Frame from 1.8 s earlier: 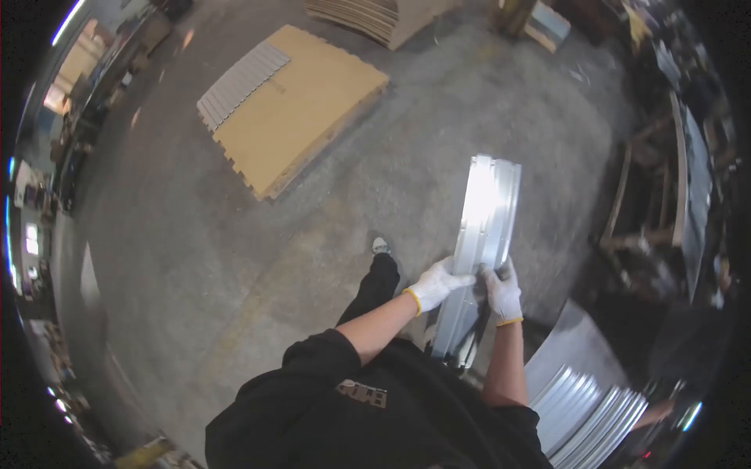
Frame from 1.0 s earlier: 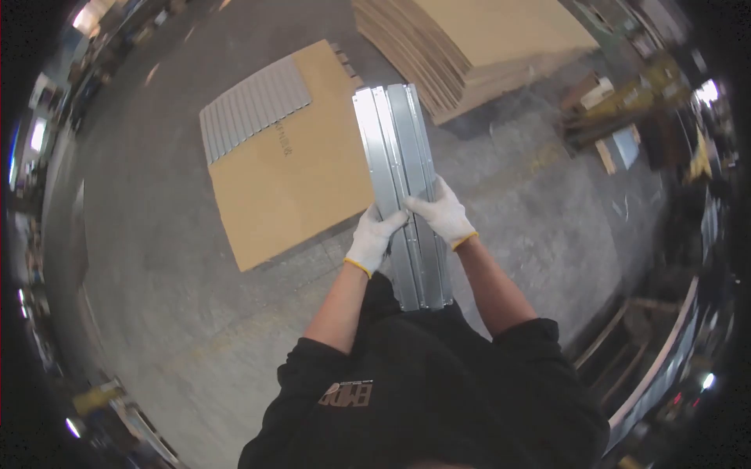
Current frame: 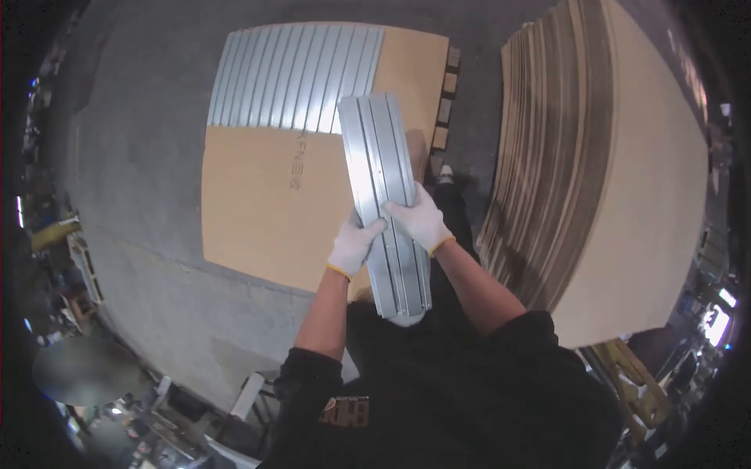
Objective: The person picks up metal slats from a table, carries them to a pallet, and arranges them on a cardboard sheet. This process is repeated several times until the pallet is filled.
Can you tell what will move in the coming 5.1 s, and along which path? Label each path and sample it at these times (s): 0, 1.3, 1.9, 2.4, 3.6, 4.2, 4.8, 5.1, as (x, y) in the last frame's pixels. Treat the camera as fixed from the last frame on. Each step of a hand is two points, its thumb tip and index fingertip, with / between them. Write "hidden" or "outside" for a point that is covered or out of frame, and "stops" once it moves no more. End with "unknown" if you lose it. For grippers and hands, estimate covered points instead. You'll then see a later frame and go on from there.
bundle of silver metal slats: (387, 206) (403, 89) (394, 87) (382, 89) (386, 92) (387, 94) (386, 95) (387, 87)
left hand: (384, 220)/(376, 203) (394, 108)/(380, 104) (376, 137)/(374, 141) (367, 136)/(366, 136) (381, 139)/(382, 145) (381, 140)/(381, 143) (380, 144)/(379, 147) (352, 208)/(351, 210)
right hand: (389, 203)/(402, 187) (410, 84)/(425, 81) (397, 80)/(415, 77) (388, 80)/(407, 77) (392, 85)/(407, 86) (392, 83)/(406, 81) (394, 91)/(408, 86) (425, 136)/(435, 134)

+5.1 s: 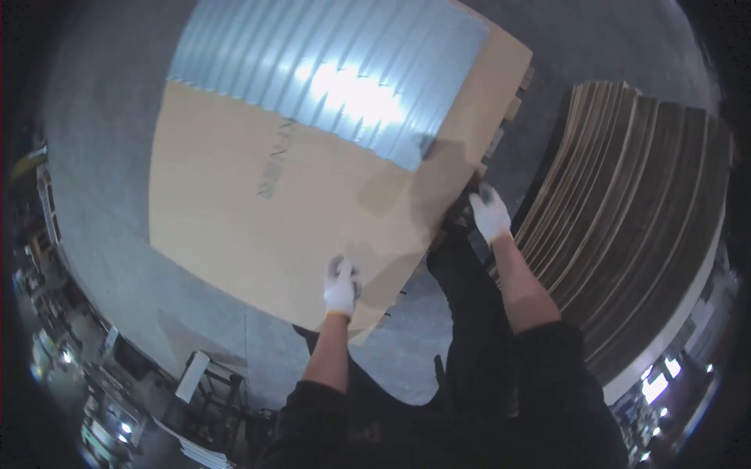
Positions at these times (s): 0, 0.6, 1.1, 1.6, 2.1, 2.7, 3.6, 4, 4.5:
bundle of silver metal slats: hidden (182, 438) (182, 438) (182, 438) (182, 438) (179, 440) (179, 434) (187, 442) outside
left hand: (342, 258)/(339, 257) (258, 426)/(263, 423) (203, 435)/(208, 434) (196, 410)/(199, 406) (168, 443)/(171, 438) (159, 433)/(160, 430) (174, 433)/(178, 426) (179, 438)/(182, 434) (221, 468)/(229, 464)
right hand: (472, 190)/(481, 184) (263, 429)/(270, 433) (203, 333)/(204, 327) (116, 364)/(117, 360) (162, 434)/(164, 432) (170, 434)/(177, 437) (176, 437)/(179, 432) (185, 443)/(188, 439) outside

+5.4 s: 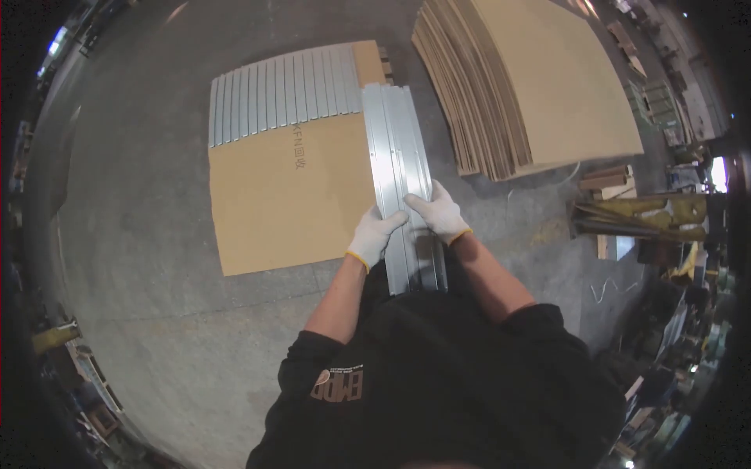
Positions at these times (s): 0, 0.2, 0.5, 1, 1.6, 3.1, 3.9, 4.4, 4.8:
bundle of silver metal slats: (402, 190) (391, 145) (399, 86) (376, 74) stops
left hand: (404, 211)/(403, 203) (395, 161)/(387, 166) (403, 83)/(395, 94) (381, 74)/(365, 79) (374, 90)/(365, 94) (369, 155)/(368, 158) (355, 398)/(357, 397) (313, 432)/(318, 426) (281, 466)/(282, 462)
right hand: (411, 197)/(420, 187) (398, 148)/(410, 151) (403, 85)/(404, 87) (379, 78)/(383, 80) (376, 73)/(385, 72) (410, 98)/(415, 100) (304, 221)/(310, 225) (223, 346)/(218, 346) (206, 456)/(207, 456)

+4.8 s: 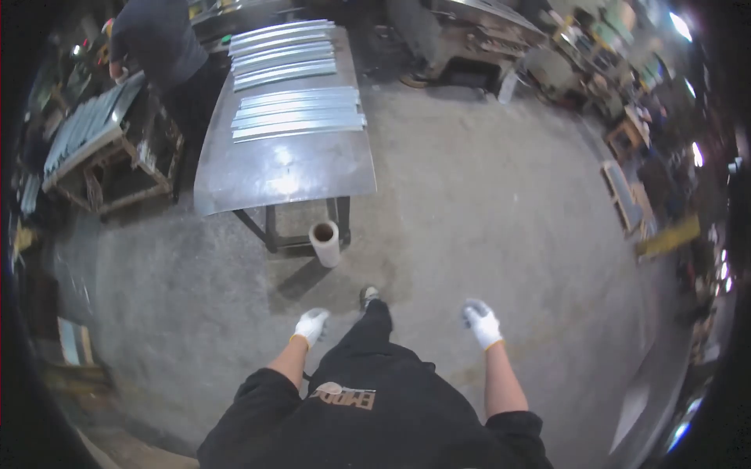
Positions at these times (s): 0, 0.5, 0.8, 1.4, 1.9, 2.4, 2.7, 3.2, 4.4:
pair of silver metal slats: (298, 122) (298, 122) (296, 117) (299, 142) (305, 166) (318, 228) (340, 365) outside outside
left hand: (325, 311)/(326, 312) (354, 172)/(356, 172) (352, 158)/(349, 157) (313, 148)/(307, 166) (320, 173)/(316, 187) (332, 226)/(321, 248) (364, 355)/(353, 362) outside outside
right hand: (468, 307)/(468, 299) (338, 126)/(332, 116) (319, 126)/(311, 117) (305, 130)/(306, 128) (315, 164)/(307, 163) (320, 228)/(309, 226) (347, 359)/(332, 356) outside outside

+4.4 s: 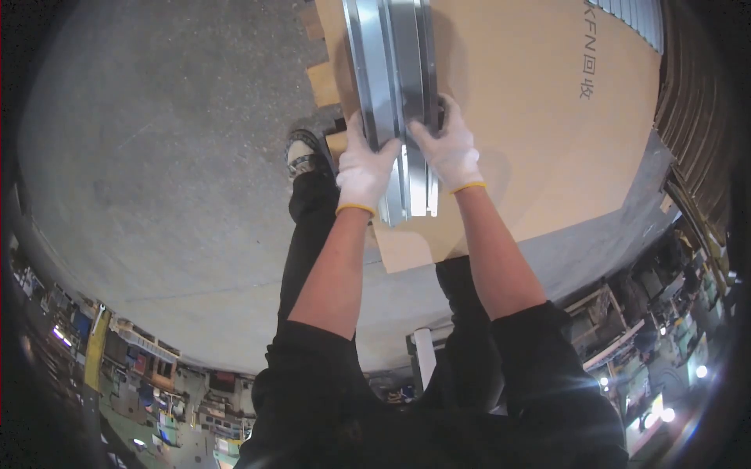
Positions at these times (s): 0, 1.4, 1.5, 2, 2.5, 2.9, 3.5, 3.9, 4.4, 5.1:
pair of silver metal slats: (397, 100) (386, 95) (387, 96) (391, 103) (397, 91) (395, 99) (387, 86) stops
left hand: (395, 141)/(362, 120) (377, 132)/(355, 109) (379, 138)/(357, 115) (380, 139)/(353, 117) (376, 149)/(354, 135) (373, 205)/(381, 215) (377, 205)/(383, 211) (372, 205)/(360, 215) (368, 156)/(353, 144) (369, 144)/(352, 129)
right hand: (414, 122)/(432, 103) (407, 105)/(419, 89) (411, 103)/(419, 99) (407, 106)/(427, 99) (408, 107)/(445, 81) (405, 111)/(437, 87) (386, 103)/(429, 82) (394, 102)/(425, 85) (392, 106)/(421, 89) (402, 112)/(425, 91)

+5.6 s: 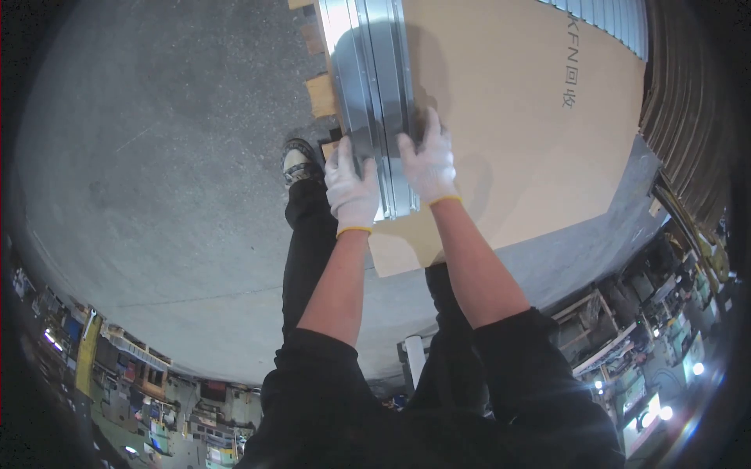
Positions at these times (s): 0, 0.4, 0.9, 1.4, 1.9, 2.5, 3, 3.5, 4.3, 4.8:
left hand: (364, 163)/(343, 143) (342, 308)/(336, 281) (213, 424)/(209, 409) (406, 437)/(406, 434) (393, 441)/(391, 439) (422, 442)/(425, 435) (437, 434)/(444, 429) (438, 431)/(442, 428) (436, 431)/(438, 428) (440, 431)/(446, 429)
right hand: (405, 139)/(429, 116) (512, 353)/(513, 339) (406, 413)/(408, 398) (329, 442)/(329, 434) (315, 429)/(311, 424) (394, 435)/(394, 431) (428, 435)/(430, 433) (437, 432)/(441, 426) stops

